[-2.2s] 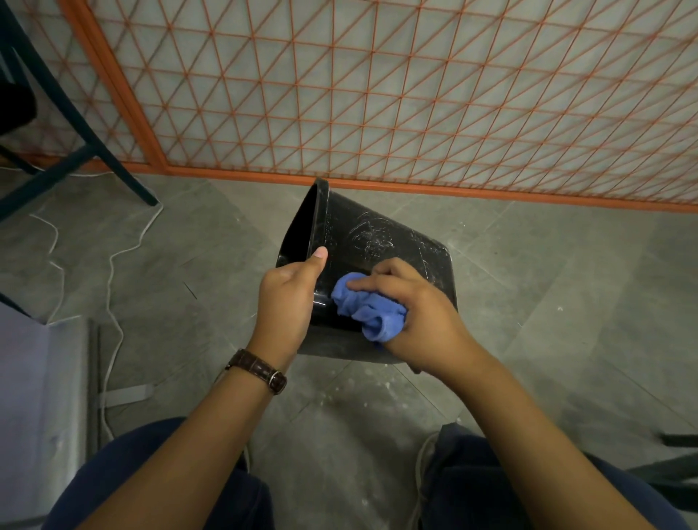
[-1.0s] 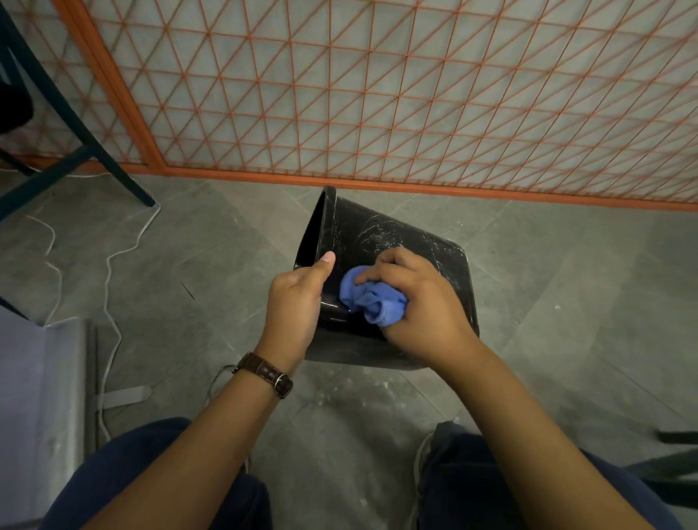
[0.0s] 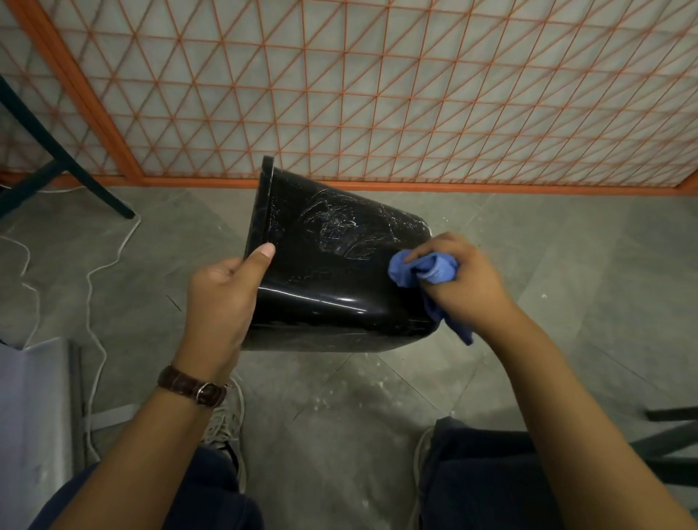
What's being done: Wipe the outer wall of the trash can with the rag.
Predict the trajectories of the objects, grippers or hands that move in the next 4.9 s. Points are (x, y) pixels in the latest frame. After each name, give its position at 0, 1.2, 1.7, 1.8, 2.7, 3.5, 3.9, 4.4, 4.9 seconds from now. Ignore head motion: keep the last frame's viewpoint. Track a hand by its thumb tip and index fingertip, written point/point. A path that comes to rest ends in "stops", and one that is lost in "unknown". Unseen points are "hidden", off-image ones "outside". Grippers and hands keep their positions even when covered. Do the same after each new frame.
black plastic trash can: (335, 264) (339, 271) (342, 275) (341, 278) (356, 280) (364, 285) (362, 273) (346, 283) (354, 280)
blue rag: (425, 275) (418, 274) (388, 273) (380, 284) (383, 266) (392, 284) (468, 274) (469, 276) (473, 250)
left hand: (269, 239)/(265, 279) (290, 245)/(272, 299) (309, 254)/(278, 303) (307, 252)/(279, 302) (326, 261)/(299, 313) (307, 251)/(294, 302) (289, 245)/(283, 260) (274, 316)/(295, 276) (276, 322)/(295, 279)
right hand: (417, 271)/(406, 258) (407, 273)/(393, 254) (375, 286)/(376, 251) (372, 292)/(365, 268) (373, 274)/(368, 247) (393, 288)/(375, 282) (469, 261)/(463, 260) (464, 268)/(477, 267) (471, 226)/(467, 224)

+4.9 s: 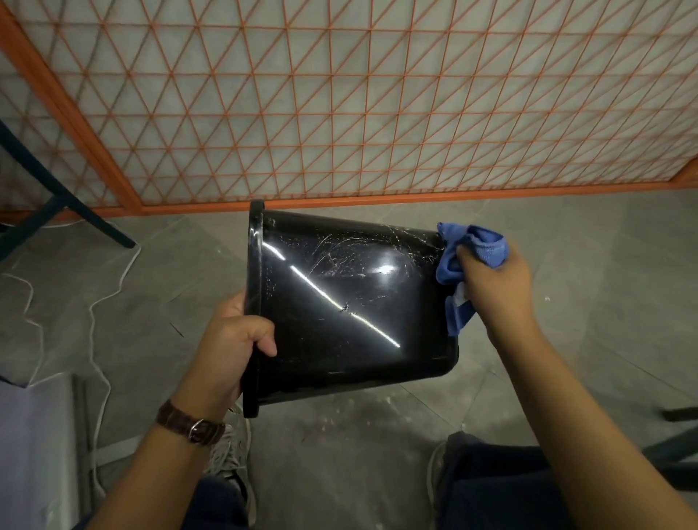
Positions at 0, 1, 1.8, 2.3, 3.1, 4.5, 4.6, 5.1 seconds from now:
black plastic trash can: (347, 304) (345, 307) (334, 314) (353, 323) (345, 327) (357, 335) (356, 331) (344, 303)
blue rag: (465, 264) (416, 272) (398, 293) (417, 279) (381, 287) (355, 341) (363, 343) (488, 265)
left hand: (271, 351)/(289, 306) (295, 360)/(295, 326) (299, 352)/(307, 329) (323, 356)/(338, 334) (325, 356)/(347, 331) (320, 365)/(336, 336) (312, 362)/(331, 332) (279, 362)/(293, 331)
right hand: (461, 241)/(457, 239) (402, 285)/(397, 248) (384, 300)/(374, 276) (401, 274)/(396, 259) (368, 297)/(361, 264) (347, 349)/(330, 341) (364, 346)/(343, 347) (482, 241)/(474, 252)

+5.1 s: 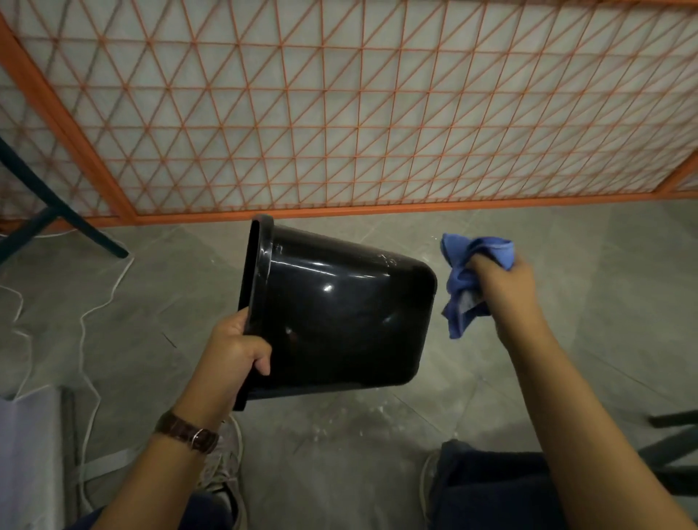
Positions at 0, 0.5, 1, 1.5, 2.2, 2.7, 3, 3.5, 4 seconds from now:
black plastic trash can: (333, 313) (342, 316) (333, 344) (334, 340) (364, 365) (326, 360) (332, 332) (372, 342) (324, 304)
blue rag: (471, 275) (441, 279) (371, 294) (354, 343) (390, 272) (347, 287) (322, 325) (329, 347) (314, 395)
left hand: (269, 370)/(283, 340) (306, 395)/(314, 384) (323, 399)/(342, 377) (304, 381)/(314, 355) (349, 407)/(381, 405) (327, 391)/(359, 362) (325, 357)/(337, 351) (305, 305)/(347, 314) (253, 288)/(275, 282)
right hand: (465, 252)/(458, 263) (424, 261)/(427, 281) (355, 286)/(349, 272) (345, 338)/(332, 335) (382, 262)/(378, 261) (335, 285)/(339, 277) (317, 327)/(317, 315) (310, 360)/(309, 328) (306, 408)/(294, 394)

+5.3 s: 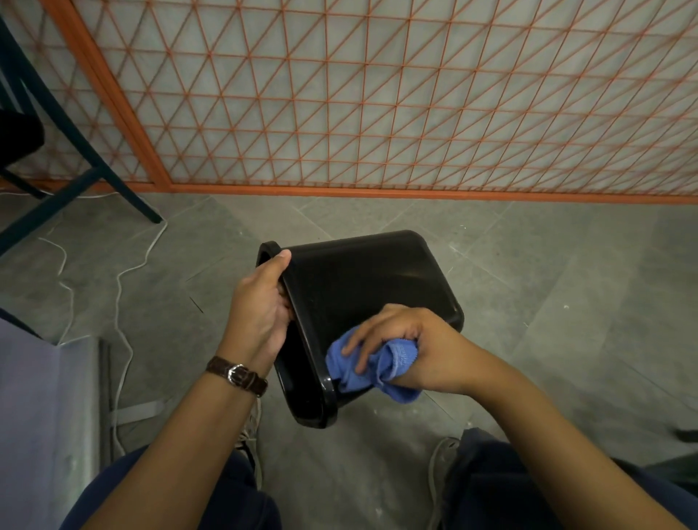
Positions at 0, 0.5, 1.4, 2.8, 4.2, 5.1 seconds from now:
black plastic trash can: (354, 319) (357, 301) (364, 301) (343, 298) (337, 307) (339, 305)
blue rag: (373, 364) (497, 332) (490, 320) (459, 298) (423, 311) (420, 287)
left hand: (289, 252)/(305, 254) (248, 234)/(266, 240) (325, 260)/(337, 262) (276, 242)/(299, 249) (293, 250)/(312, 254) (297, 257)/(313, 257)
right hand: (365, 375)/(357, 367) (476, 302)/(462, 293) (483, 297)/(475, 291) (440, 290)/(435, 273) (403, 299)/(397, 289) (408, 282)/(401, 266)

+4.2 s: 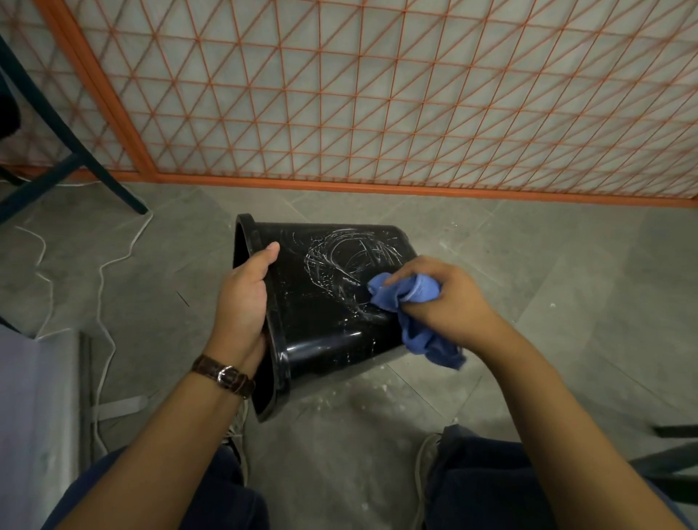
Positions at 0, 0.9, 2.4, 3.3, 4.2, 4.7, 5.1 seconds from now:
black plastic trash can: (325, 304) (328, 302) (335, 293) (341, 284) (330, 291) (337, 290) (331, 289)
blue rag: (412, 308) (410, 284) (384, 292) (337, 321) (441, 309) (439, 281) (425, 284)
left hand: (280, 244)/(301, 248) (284, 251)/(301, 251) (289, 246)/(310, 248) (290, 238)/(309, 253) (266, 245)/(289, 246) (285, 268)/(283, 263) (278, 268)/(276, 272)
right hand: (392, 296)/(387, 286) (398, 279)/(391, 263) (377, 295)/(365, 278) (329, 346)/(313, 295) (430, 313)/(424, 305) (437, 250)/(439, 252) (415, 263)/(412, 260)

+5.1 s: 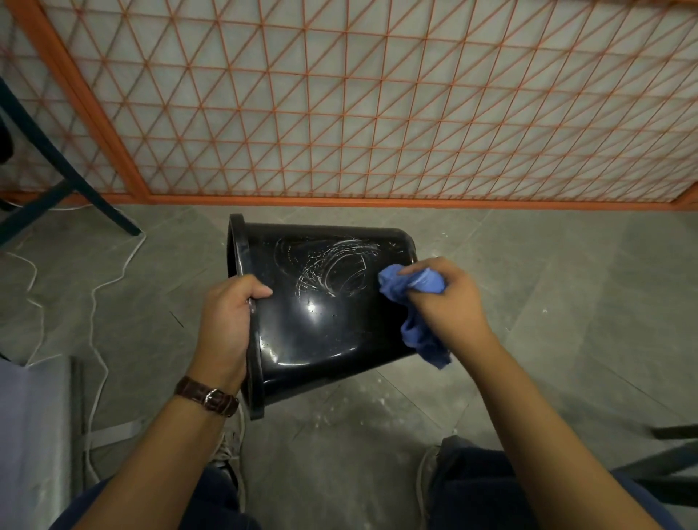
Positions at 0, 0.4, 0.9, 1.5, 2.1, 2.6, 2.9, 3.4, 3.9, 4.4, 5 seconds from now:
black plastic trash can: (322, 306) (323, 310) (344, 310) (331, 317) (334, 327) (323, 326) (324, 325) (325, 328) (335, 331) (349, 327) (335, 321)
blue rag: (413, 297) (407, 293) (474, 284) (430, 283) (403, 293) (387, 310) (391, 303) (363, 330) (370, 333) (357, 333) (404, 307)
left hand: (270, 288)/(267, 291) (272, 287)/(261, 298) (270, 299)/(274, 298) (270, 299)/(271, 309) (288, 299)/(282, 318) (290, 303)/(291, 299) (294, 300)/(299, 283) (301, 304)/(308, 291) (313, 305)/(318, 288) (317, 298)/(330, 294) (299, 297)/(317, 292)
right hand: (404, 277)/(400, 275) (397, 281)/(391, 269) (464, 256)/(462, 253) (415, 261)/(410, 249) (390, 289)/(379, 259) (377, 302)/(364, 281) (378, 295)/(371, 277) (354, 327)/(339, 312) (363, 324)/(349, 319) (349, 331)/(334, 320) (395, 303)/(386, 294)

